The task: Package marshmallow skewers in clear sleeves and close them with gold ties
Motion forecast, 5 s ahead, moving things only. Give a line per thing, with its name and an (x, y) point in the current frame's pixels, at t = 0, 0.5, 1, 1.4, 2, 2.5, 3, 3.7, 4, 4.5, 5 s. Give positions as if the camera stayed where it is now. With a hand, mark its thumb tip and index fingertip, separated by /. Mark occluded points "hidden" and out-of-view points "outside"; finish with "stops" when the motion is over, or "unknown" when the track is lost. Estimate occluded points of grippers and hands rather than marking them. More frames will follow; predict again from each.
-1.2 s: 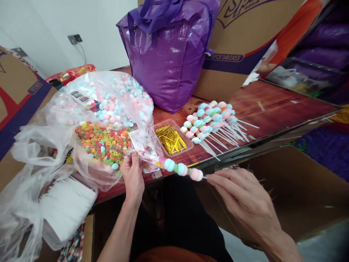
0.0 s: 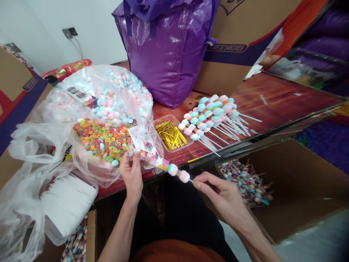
pastel marshmallow skewer: (170, 168) (163, 165) (153, 156) (147, 155) (144, 148) (148, 144) (162, 144) (169, 152) (179, 153) (170, 149) (188, 175)
clear printed sleeve: (152, 159) (159, 162) (153, 156) (146, 153) (144, 146) (148, 143) (162, 143) (169, 151) (179, 152) (170, 147) (187, 175)
gold twist tie: hidden hidden hidden hidden hidden hidden (158, 160) (164, 170) (167, 171) (172, 174) (200, 183)
left hand: (139, 151)/(140, 154) (155, 154)/(156, 155) (162, 160)/(164, 160) (162, 164)/(168, 163) (146, 159)/(147, 168) (148, 155)/(148, 162) (160, 160)/(157, 159) (167, 164)/(165, 167) (171, 168)/(170, 165) (170, 166)/(165, 167) (177, 173)/(186, 187)
right hand: (195, 180)/(195, 188) (183, 179)/(181, 186) (175, 182)/(173, 190) (166, 174)/(164, 182) (174, 136)/(172, 136) (189, 136)/(187, 138) (165, 162)/(164, 164) (165, 168)/(166, 168) (169, 167)/(169, 167) (173, 171)/(164, 170) (198, 177)/(192, 182)

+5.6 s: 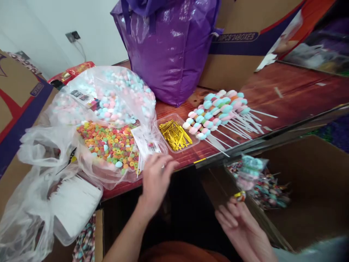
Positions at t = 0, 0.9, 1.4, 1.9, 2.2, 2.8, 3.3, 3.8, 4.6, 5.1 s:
clear printed sleeve: (145, 143) (145, 151) (156, 166) (164, 166) (163, 159) (154, 150) (156, 153) (162, 161) (157, 156) (146, 154)
pastel marshmallow skewer: hidden hidden (193, 130) (193, 130) (193, 130) (208, 131) (186, 164) (174, 167) (159, 157) (148, 156)
left hand: (174, 162)/(177, 161) (146, 153)/(146, 155) (160, 164)/(159, 163) (163, 162)/(160, 164) (156, 154)/(154, 158) (144, 147)/(146, 154) (145, 149)/(146, 155) (154, 154)/(155, 157) (168, 160)/(172, 161) (161, 168)/(169, 162)
right hand: (239, 200)/(231, 199) (159, 172)/(160, 165) (166, 168)/(168, 177) (184, 160)/(191, 177) (211, 145)/(207, 154) (228, 147)/(225, 151) (216, 180)/(211, 180) (199, 181)/(195, 185) (181, 182)/(179, 190) (164, 169)/(166, 181)

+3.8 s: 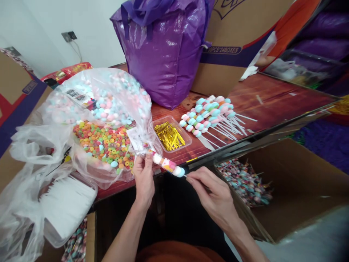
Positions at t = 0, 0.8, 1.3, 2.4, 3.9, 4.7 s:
clear printed sleeve: (157, 159) (152, 155) (142, 153) (147, 146) (166, 149) (167, 207)
pastel marshmallow skewer: (168, 165) (154, 156) (144, 154) (149, 147) (166, 151) (170, 200)
left hand: (149, 153)/(150, 157) (162, 158)/(166, 160) (156, 166)/(163, 161) (148, 157)/(148, 161) (167, 166)/(166, 170) (152, 167)/(172, 180)
right hand: (190, 177)/(187, 181) (174, 179)/(173, 187) (159, 167)/(160, 179) (171, 156)/(171, 159) (173, 167)/(170, 173) (178, 172)/(177, 180)

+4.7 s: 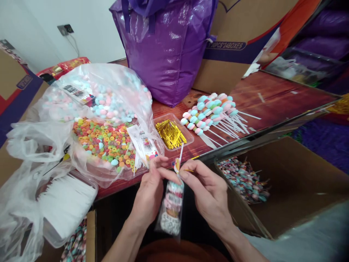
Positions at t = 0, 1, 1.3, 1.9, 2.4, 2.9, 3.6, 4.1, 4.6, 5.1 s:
clear printed sleeve: (142, 143) (142, 143) (150, 157) (158, 164) (155, 164) (165, 161) (161, 153) (150, 148) (156, 155) (155, 157)
pastel marshmallow skewer: hidden hidden hidden hidden hidden hidden hidden (197, 131) (186, 163) (176, 164)
left hand: (155, 166)/(175, 179) (149, 147)/(151, 150) (155, 158)/(156, 155) (158, 159)/(155, 160) (153, 158)/(149, 162) (155, 153)/(152, 161) (151, 146)/(149, 151) (138, 147)/(144, 148) (139, 146)/(142, 149) (145, 151)/(146, 155)
right hand: (181, 171)/(181, 180) (209, 172)/(206, 170) (154, 168)/(155, 160) (164, 164)/(163, 165) (173, 163)/(170, 168) (181, 160)/(182, 164) (208, 131)/(207, 130) (219, 145)/(216, 146) (219, 174)/(213, 174) (201, 176)/(197, 181)

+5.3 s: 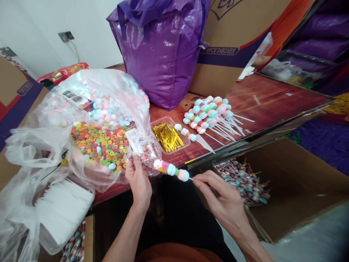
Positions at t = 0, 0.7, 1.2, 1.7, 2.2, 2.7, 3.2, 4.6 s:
clear printed sleeve: (151, 162) (157, 163) (155, 159) (144, 156) (140, 150) (142, 146) (155, 144) (176, 154)
pastel marshmallow skewer: (171, 170) (161, 164) (156, 161) (145, 157) (140, 151) (142, 147) (155, 146) (175, 155)
gold twist tie: hidden hidden hidden hidden hidden hidden (150, 162) (168, 174)
left hand: (137, 153)/(139, 157) (156, 158)/(159, 160) (163, 163)/(166, 164) (158, 168)/(162, 167) (142, 162)/(143, 172) (144, 160)/(143, 166) (153, 162)/(149, 163) (167, 167)/(168, 172)
right hand: (196, 180)/(193, 185) (179, 177)/(175, 183) (174, 182)/(173, 190) (162, 171)/(160, 184) (169, 141)/(169, 144) (175, 137)/(173, 136) (160, 163)/(161, 168) (171, 170)/(172, 176)

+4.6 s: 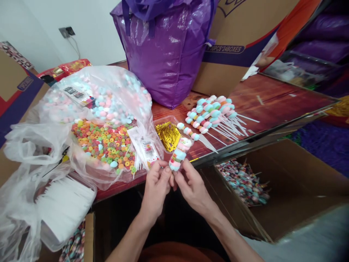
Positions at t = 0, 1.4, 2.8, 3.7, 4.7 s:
clear printed sleeve: (180, 153) (194, 169) hidden hidden hidden
pastel marshmallow skewer: (179, 154) (195, 172) hidden hidden hidden
clear printed sleeve: (143, 146) (143, 146) (151, 158) (163, 167) (151, 152)
pastel marshmallow skewer: (188, 131) (188, 131) (188, 131) (188, 131) (200, 126)
left hand: (171, 166)/(171, 171) (199, 184)/(205, 201) (152, 160)/(145, 155) (156, 160)/(152, 163) (142, 146)/(142, 151)
right hand: (174, 169)/(176, 175) (211, 188)/(204, 191) (155, 164)/(154, 167) (176, 164)/(187, 180) (216, 137)/(210, 140)

